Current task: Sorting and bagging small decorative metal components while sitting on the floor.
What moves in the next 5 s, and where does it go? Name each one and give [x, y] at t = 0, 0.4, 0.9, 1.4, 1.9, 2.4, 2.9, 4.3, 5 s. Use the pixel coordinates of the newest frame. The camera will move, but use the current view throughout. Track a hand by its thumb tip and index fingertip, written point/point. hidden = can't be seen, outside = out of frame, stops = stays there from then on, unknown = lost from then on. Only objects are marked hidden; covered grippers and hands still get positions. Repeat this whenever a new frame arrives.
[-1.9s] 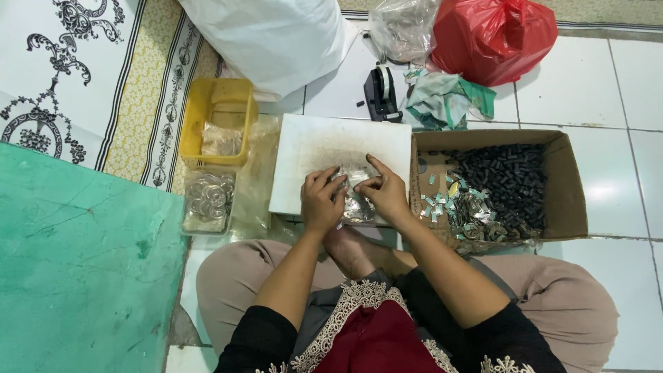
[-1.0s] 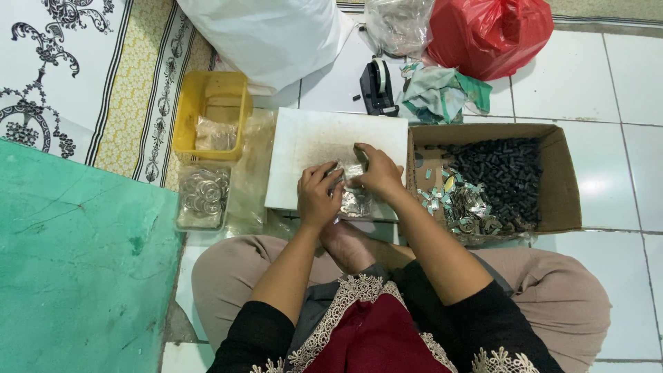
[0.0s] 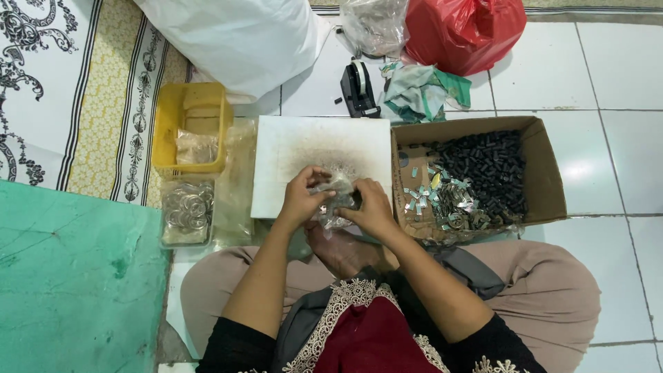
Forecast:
small clear bag of metal pieces: [337, 199] [334, 181] [336, 184] [337, 182] [261, 154] [186, 136] [194, 146] stops
left hand: [336, 195]/[329, 173] [315, 176]/[323, 165] [332, 187]/[310, 176] [324, 179]/[308, 166] [237, 168]/[220, 153] [166, 145]/[140, 140] [161, 152]/[143, 141] [433, 204]/[430, 189] [438, 210]/[435, 193]
right hand: [335, 215]/[349, 195] [353, 178]/[350, 171] [346, 199]/[355, 198] [337, 197]/[353, 186] [271, 153]/[275, 144] [204, 134]/[207, 129] [213, 130]/[206, 120] [446, 199]/[452, 186] [464, 197]/[456, 192]

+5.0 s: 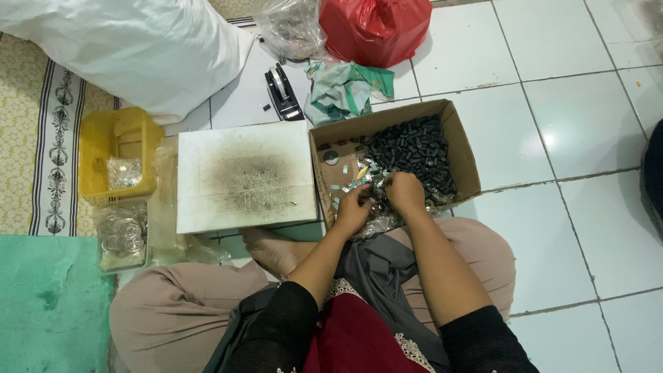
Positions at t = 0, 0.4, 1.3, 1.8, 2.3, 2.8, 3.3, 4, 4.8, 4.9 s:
handful of small metal pieces: [377, 189] [374, 191] [371, 192] [352, 183] [250, 193] [244, 190] stops
left hand: [375, 203]/[370, 187] [376, 196]/[368, 187] [369, 191]/[364, 186] [354, 190]/[343, 179] [248, 198]/[230, 183] [227, 194]/[216, 181] [335, 199]/[337, 190] [361, 207]/[366, 180] [371, 196]/[365, 188] [368, 193]/[364, 188]
right hand: [393, 188]/[387, 184] [380, 191]/[381, 183] [376, 190]/[376, 183] [354, 182]/[356, 175] [252, 191]/[256, 185] [280, 177]/[280, 169] [392, 185]/[390, 176] [381, 193]/[379, 189] [371, 190]/[372, 185] [372, 188]/[373, 184]

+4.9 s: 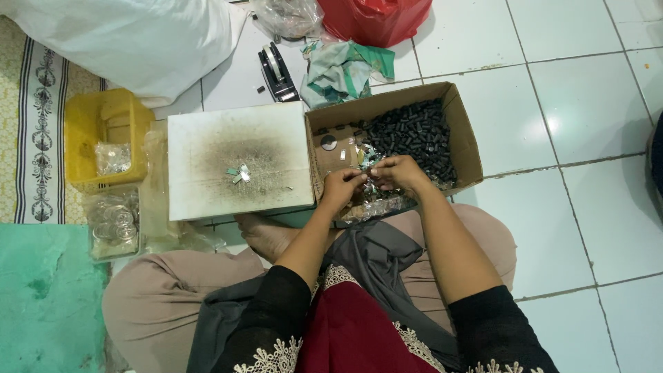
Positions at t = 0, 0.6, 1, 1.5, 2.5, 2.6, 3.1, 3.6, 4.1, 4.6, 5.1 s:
handful of small metal pieces: [368, 173] [350, 171] [264, 183] [232, 173] hidden hidden hidden hidden hidden hidden hidden
left hand: [367, 178]/[364, 172] [348, 177]/[344, 168] [259, 189]/[258, 179] [226, 179]/[219, 168] [369, 191]/[376, 179] [369, 188]/[379, 174] [368, 191]/[371, 179] [374, 175]/[373, 170] [371, 173]/[370, 168] [378, 175]/[370, 166] [377, 175]/[368, 165]
right hand: [372, 172]/[373, 168] [353, 172]/[356, 163] [269, 182]/[272, 170] [245, 172]/[243, 164] [389, 178]/[387, 170] [384, 181]/[381, 173] [382, 182]/[379, 175] [384, 175]/[381, 171] [383, 171]/[380, 166] [385, 172]/[380, 158] [381, 168]/[382, 157]

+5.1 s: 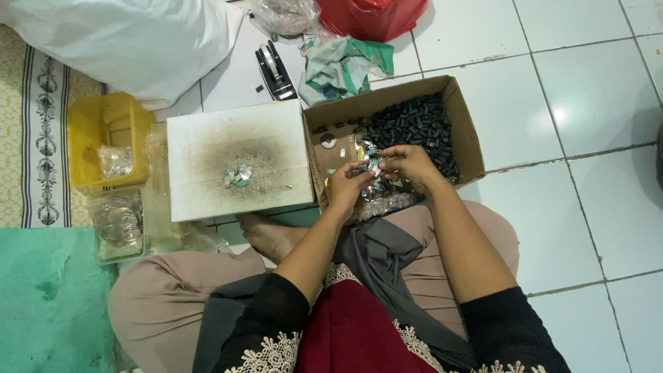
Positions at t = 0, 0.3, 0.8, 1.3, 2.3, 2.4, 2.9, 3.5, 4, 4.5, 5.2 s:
handful of small metal pieces: [374, 165] [355, 167] [246, 180] [232, 172] hidden hidden hidden hidden hidden hidden hidden
left hand: [375, 172]/[366, 163] [353, 174]/[342, 164] [246, 189]/[234, 180] [215, 175]/[213, 162] [342, 185]/[347, 175] [360, 187]/[367, 177] [371, 198]/[378, 178] [378, 187]/[373, 171] [374, 184]/[369, 166] [368, 174]/[366, 164] [373, 187]/[367, 169]
right hand: [379, 166]/[380, 155] [360, 167]/[362, 154] [252, 179]/[250, 163] [242, 166]/[237, 154] [394, 171]/[391, 162] [391, 173]/[389, 166] [387, 170]/[386, 168] [383, 179]/[382, 170] [380, 175]/[378, 166] stops

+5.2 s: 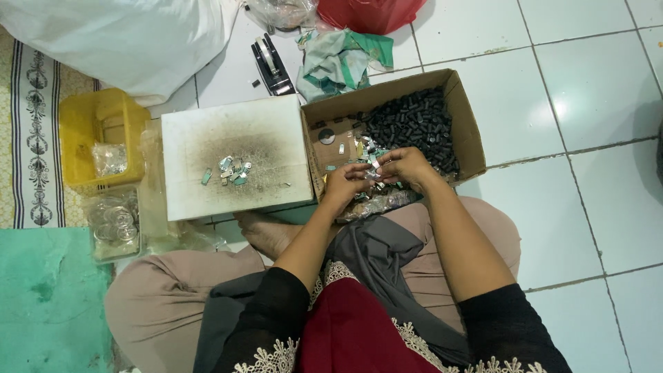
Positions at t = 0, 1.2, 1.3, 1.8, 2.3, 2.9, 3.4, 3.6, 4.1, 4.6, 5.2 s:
handful of small metal pieces: [373, 167] [222, 172] [221, 169] hidden hidden hidden hidden hidden hidden hidden hidden
left hand: [373, 184]/[367, 166] [213, 181]/[207, 167] [211, 176]/[205, 161] [196, 177]/[192, 163] [299, 176]/[302, 166] [368, 189]/[374, 165] [366, 184]/[372, 177] [367, 177]/[369, 172] [370, 172]/[367, 166] [372, 173]/[365, 163] [373, 168]/[365, 158]
right hand: [378, 173]/[377, 163] [226, 169]/[232, 157] [227, 166]/[230, 155] [258, 154]/[250, 146] [393, 168]/[390, 159] [385, 171]/[382, 166] [384, 174]/[385, 174] [384, 170]/[379, 171] [378, 167]/[378, 162] stops

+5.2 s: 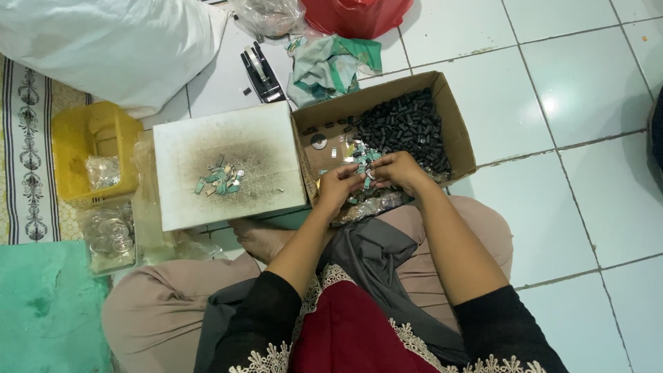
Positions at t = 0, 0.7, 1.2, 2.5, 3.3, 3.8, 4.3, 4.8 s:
handful of small metal pieces: [367, 173] [247, 178] [209, 174] hidden hidden hidden hidden hidden
left hand: [367, 174]/[359, 164] [244, 180]/[235, 172] [206, 182]/[197, 171] [351, 195]/[359, 186] [366, 196]/[370, 180] [369, 189]/[370, 184] [362, 177]/[362, 172] [368, 180]/[363, 176]
right hand: [371, 174]/[370, 166] [250, 178]/[254, 171] [213, 175]/[216, 167] [387, 177]/[385, 172] [378, 178]/[380, 179] [378, 186]/[381, 184] [374, 174]/[372, 165] [375, 188]/[369, 172]

